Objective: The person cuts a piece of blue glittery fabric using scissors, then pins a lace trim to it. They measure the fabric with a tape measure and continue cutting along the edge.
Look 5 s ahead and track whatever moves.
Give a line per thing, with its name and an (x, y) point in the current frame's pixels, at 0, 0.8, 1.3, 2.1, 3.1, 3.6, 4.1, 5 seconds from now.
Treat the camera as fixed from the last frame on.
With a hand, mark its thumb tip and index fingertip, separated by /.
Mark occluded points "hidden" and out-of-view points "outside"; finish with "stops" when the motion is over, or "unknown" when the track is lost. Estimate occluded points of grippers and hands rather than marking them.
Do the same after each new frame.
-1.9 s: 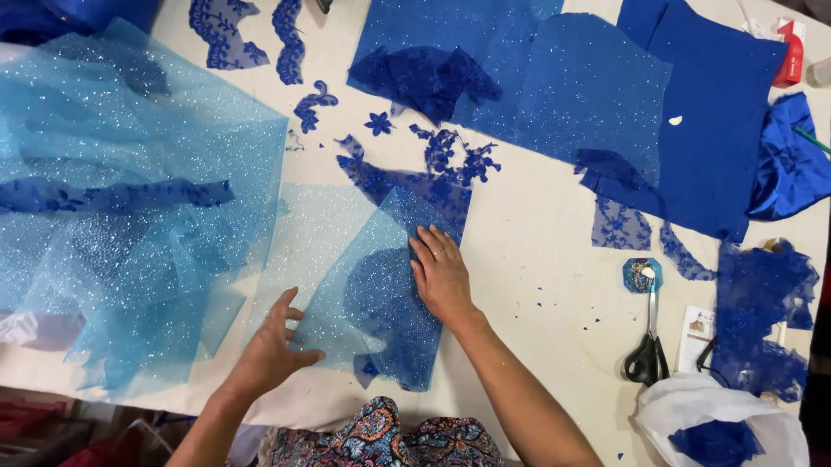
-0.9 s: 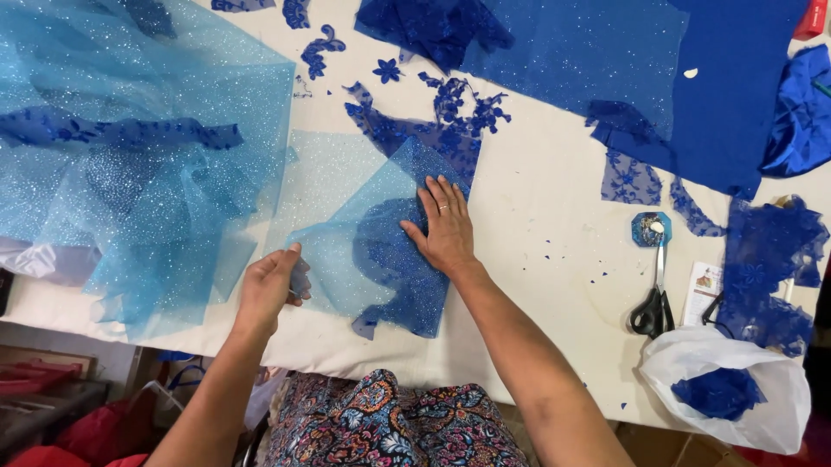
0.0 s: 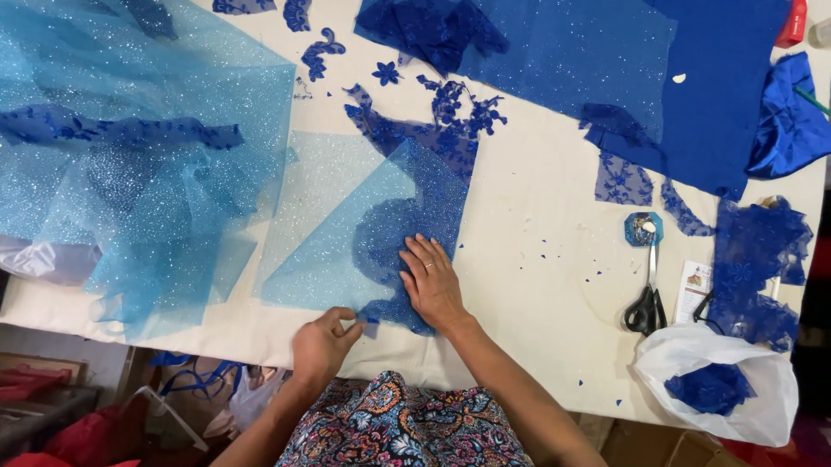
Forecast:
left hand: (362, 326)/(353, 319) (350, 327)/(345, 331) (352, 330)/(345, 335) (324, 324)/(318, 314) (269, 269)/(262, 261) (363, 246)/(361, 234) (459, 258)/(449, 208) (459, 270)/(460, 225)
right hand: (402, 272)/(401, 252) (402, 273)/(401, 253) (403, 273)/(402, 253) (394, 279)/(401, 254) (381, 298)/(403, 254) (386, 289)/(405, 250) (456, 226)/(455, 205) (461, 279)/(462, 267)

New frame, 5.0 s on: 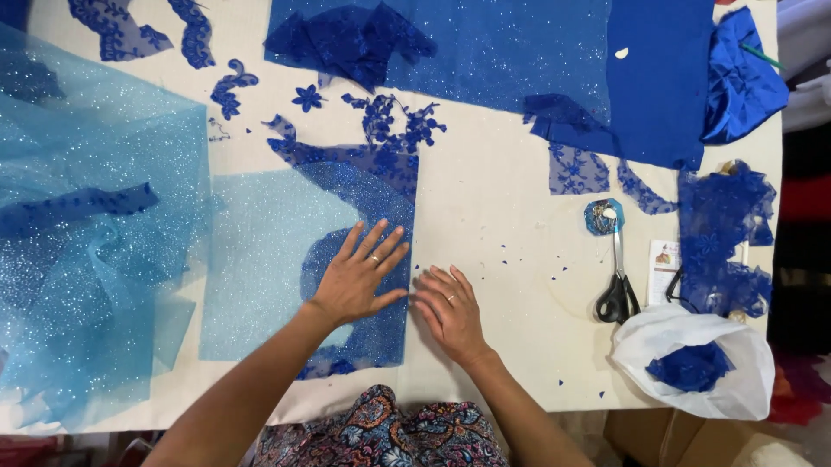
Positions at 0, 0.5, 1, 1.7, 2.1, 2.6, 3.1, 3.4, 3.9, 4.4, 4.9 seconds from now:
black-handled scissors: (618, 278) (618, 278) (618, 278) (618, 278) (618, 278) (620, 276) (646, 332) (508, 435) (406, 450) (405, 438) (398, 421)
left hand: (410, 297)/(407, 246) (298, 293)/(292, 270) (188, 336)/(181, 327) (213, 333)/(201, 334) (208, 336)/(201, 330) (223, 333)/(213, 340) (228, 345)/(213, 352) (222, 350)/(210, 360) stops
right hand: (414, 304)/(415, 291) (402, 331)/(403, 312) (405, 336)/(410, 317) (395, 400)/(398, 375) (432, 377)/(431, 365) (607, 311)/(625, 307) (652, 339)/(646, 351) outside outside outside (385, 453)/(409, 447)

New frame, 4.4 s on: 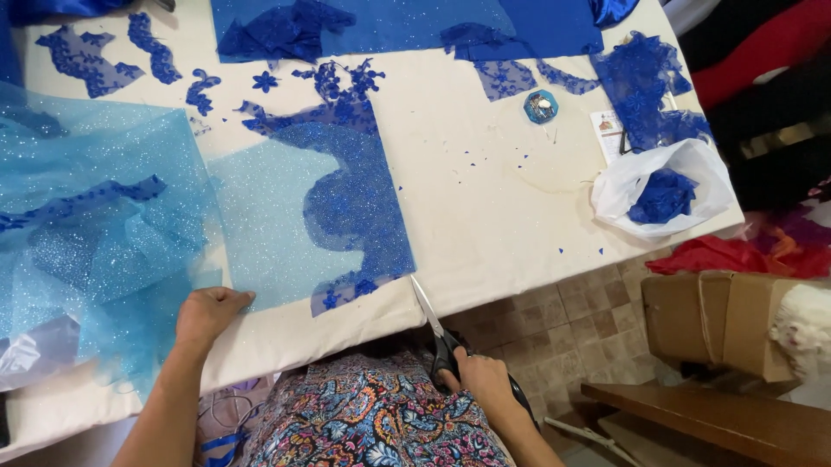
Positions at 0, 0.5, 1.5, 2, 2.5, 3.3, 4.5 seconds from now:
black-handled scissors: (440, 336) (428, 321) (434, 332) (435, 334) (434, 334) (419, 313) (419, 300)
right hand: (443, 372)/(463, 363) (427, 353)/(448, 347) (433, 369)/(456, 363) (434, 372)/(457, 365) (433, 371)/(455, 364) (416, 345)/(435, 345) (412, 331)/(431, 332)

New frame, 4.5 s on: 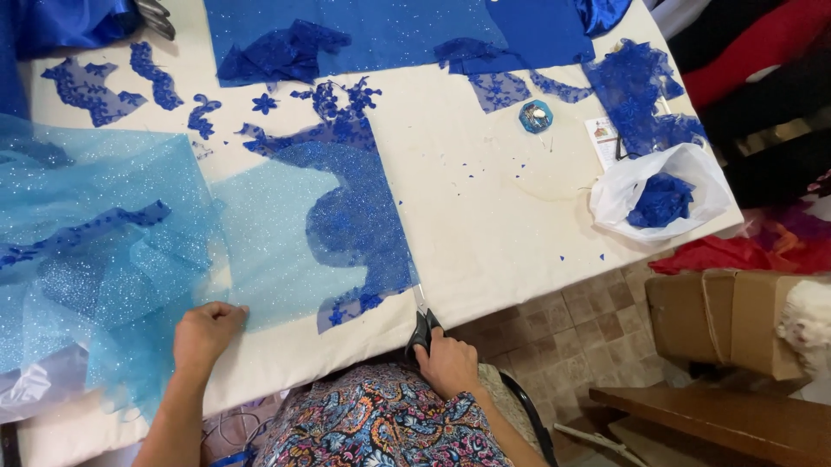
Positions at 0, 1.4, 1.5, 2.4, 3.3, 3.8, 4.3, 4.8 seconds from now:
left hand: (244, 310)/(242, 324) (334, 320)/(327, 328) (334, 314)/(335, 302) (351, 291)/(350, 276) (275, 303)/(286, 311) (253, 321)/(259, 318) (239, 328)/(242, 322) (236, 345)/(243, 329)

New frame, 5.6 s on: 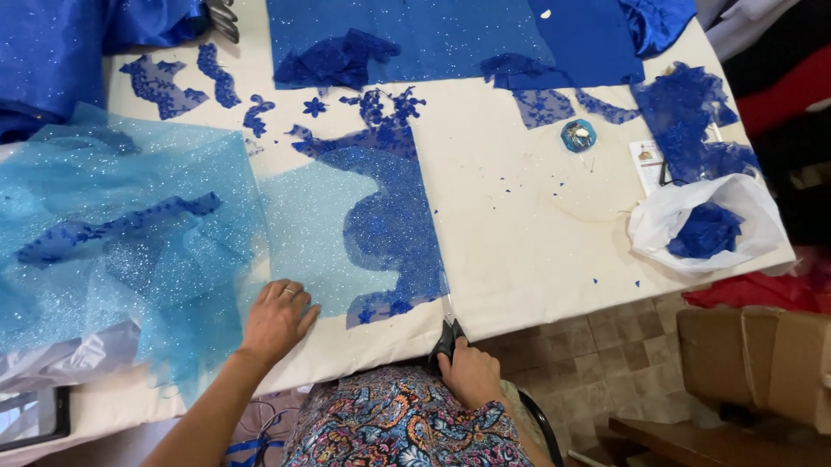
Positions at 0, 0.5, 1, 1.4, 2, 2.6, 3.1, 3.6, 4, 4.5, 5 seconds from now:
black-handled scissors: (451, 323) (448, 323) (450, 323) (458, 334) (504, 342) (528, 262) stops
large heap of light blue glitter tulle: (132, 243) (132, 243) (132, 243) (132, 243) (132, 243) (132, 243) (132, 243) (132, 243) (101, 230) (115, 231) (138, 223)
left hand: (318, 307)/(308, 298) (391, 289)/(379, 245) (391, 295)/(378, 244) (392, 295)/(378, 244) (394, 295)/(378, 243) (394, 293)/(377, 250) (395, 285)/(377, 231) (336, 216)/(307, 181) (260, 191)/(244, 177) (255, 217)/(241, 185) (309, 152)/(313, 134)
right hand: (440, 354)/(459, 354) (438, 355)/(459, 354) (441, 356)/(462, 356) (453, 368)/(473, 365) (506, 374)/(516, 380) (450, 258)/(462, 243) (362, 224)/(372, 177) (365, 226)/(374, 176) stops

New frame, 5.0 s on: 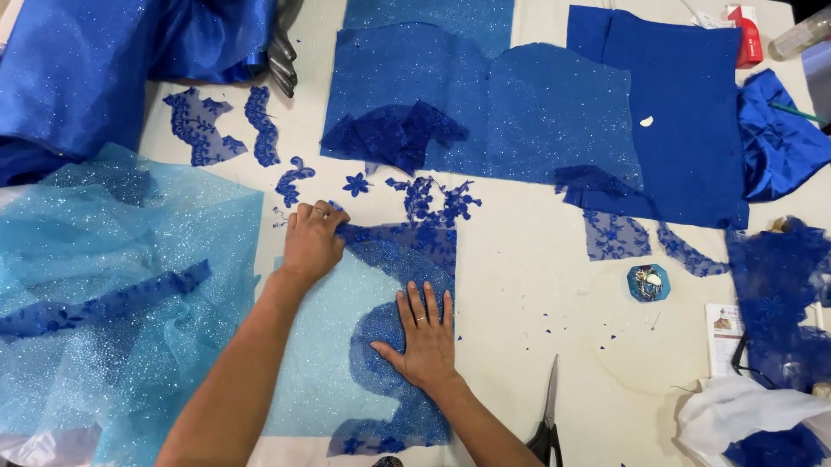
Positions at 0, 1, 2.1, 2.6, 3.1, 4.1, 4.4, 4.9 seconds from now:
black-handled scissors: (548, 424) (548, 424) (548, 424) (548, 424) (548, 424) (548, 424) (558, 430) (624, 366)
left hand: (335, 239)/(345, 217) (351, 236)/(343, 229) (373, 301)/(369, 267) (347, 332)/(346, 302) (328, 407)/(323, 357) (333, 401)/(316, 347) (402, 414)/(383, 359) (464, 403)/(431, 353)
right hand: (372, 344)/(399, 290) (372, 344)/(399, 288) (373, 345)/(398, 290) (371, 347)/(399, 294) (391, 403)/(415, 351) (502, 421)/(519, 405) (552, 439)/(572, 426) (628, 374)/(634, 368)

